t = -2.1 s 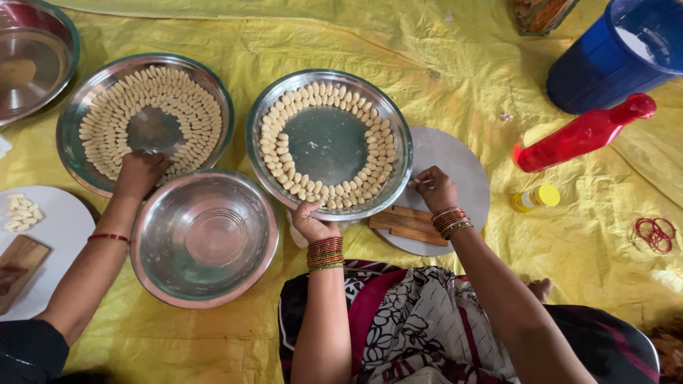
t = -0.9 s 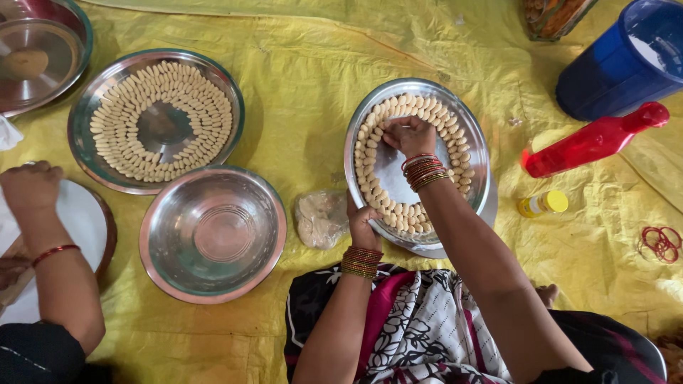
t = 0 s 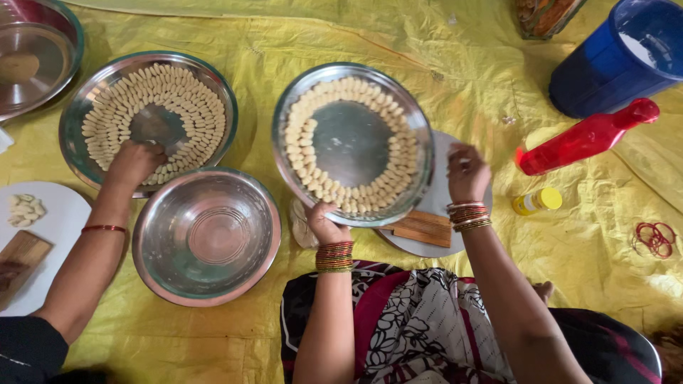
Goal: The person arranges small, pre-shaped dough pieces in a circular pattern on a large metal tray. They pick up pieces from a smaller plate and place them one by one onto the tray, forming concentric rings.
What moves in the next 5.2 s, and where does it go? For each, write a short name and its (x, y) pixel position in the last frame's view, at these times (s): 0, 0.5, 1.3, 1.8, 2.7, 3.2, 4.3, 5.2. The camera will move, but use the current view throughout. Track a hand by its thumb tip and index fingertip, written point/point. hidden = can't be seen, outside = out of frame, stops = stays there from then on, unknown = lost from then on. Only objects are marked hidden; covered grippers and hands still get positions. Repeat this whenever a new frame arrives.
steel tray with rings of dough pieces: (353, 144) (331, 145) (418, 166) (419, 168) (421, 171) (400, 157) (392, 159) (421, 171)
left hand: (332, 204)/(316, 179) (316, 207)/(302, 189) (370, 216)/(358, 183) (372, 215)/(365, 180) (373, 215)/(366, 181) (363, 208)/(348, 177) (360, 208)/(341, 176) (375, 213)/(363, 179)
right hand: (456, 156)/(451, 149) (418, 181)/(423, 177) (404, 143)/(401, 137) (411, 137)/(410, 132) (402, 132)/(402, 129) (483, 202)/(485, 195) (474, 200)/(473, 197) (408, 133)/(405, 127)

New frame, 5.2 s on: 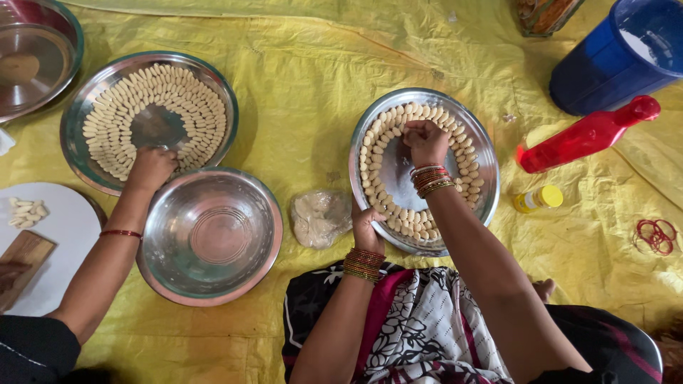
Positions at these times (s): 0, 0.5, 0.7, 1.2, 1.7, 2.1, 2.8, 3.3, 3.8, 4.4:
steel tray with rings of dough pieces: (424, 171) (418, 166) (421, 166) (425, 178) (465, 112) (483, 90) stops
ridged wooden shaping board: (445, 227) (445, 227) (445, 227) (445, 227) (445, 227) (445, 227) (445, 227) (430, 224) (406, 222) (403, 214)
palm-sized dough ball: hidden hidden hidden hidden (392, 189) (392, 189) (386, 186) (382, 188) (382, 188) (379, 177)
small shaped dough piece: (409, 131) (485, 83) stops
left hand: (378, 213)/(367, 178) (374, 213)/(359, 180) (372, 211)/(364, 186) (370, 211)/(367, 188) (383, 200)/(361, 170) (383, 197)/(368, 171) (395, 201)/(395, 190) (448, 265)/(445, 215) (430, 264)/(435, 218) (435, 261)/(434, 214)
right hand: (411, 132)/(408, 126) (473, 169)/(474, 161) (512, 199)/(517, 192) (471, 218)/(463, 217) (496, 157)/(494, 161) (494, 129)/(493, 131) (453, 235)/(451, 196) (449, 227)/(451, 190) (442, 211)/(441, 200) (377, 183)/(374, 173)

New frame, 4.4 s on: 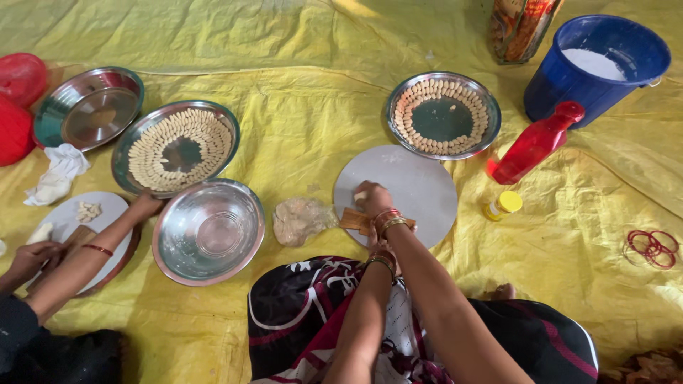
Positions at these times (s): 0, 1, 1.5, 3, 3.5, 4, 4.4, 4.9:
palm-sized dough ball: (361, 195) (456, 222) (466, 288) (382, 253) (382, 252) (381, 246) (380, 254) hidden
left hand: (407, 270)/(407, 227) (455, 295)/(445, 288) (434, 313)/(422, 306) (383, 232)/(392, 239) (384, 233)/(395, 228) (388, 236)/(384, 225) (386, 247)/(383, 224) (370, 246)/(380, 243)
right hand: (359, 200)/(357, 192) (477, 227)/(462, 221) (471, 269)/(467, 250) (384, 259)/(383, 241) (390, 243)/(386, 235) (396, 236)/(389, 233) (429, 218)/(427, 212) (429, 218)/(429, 215)

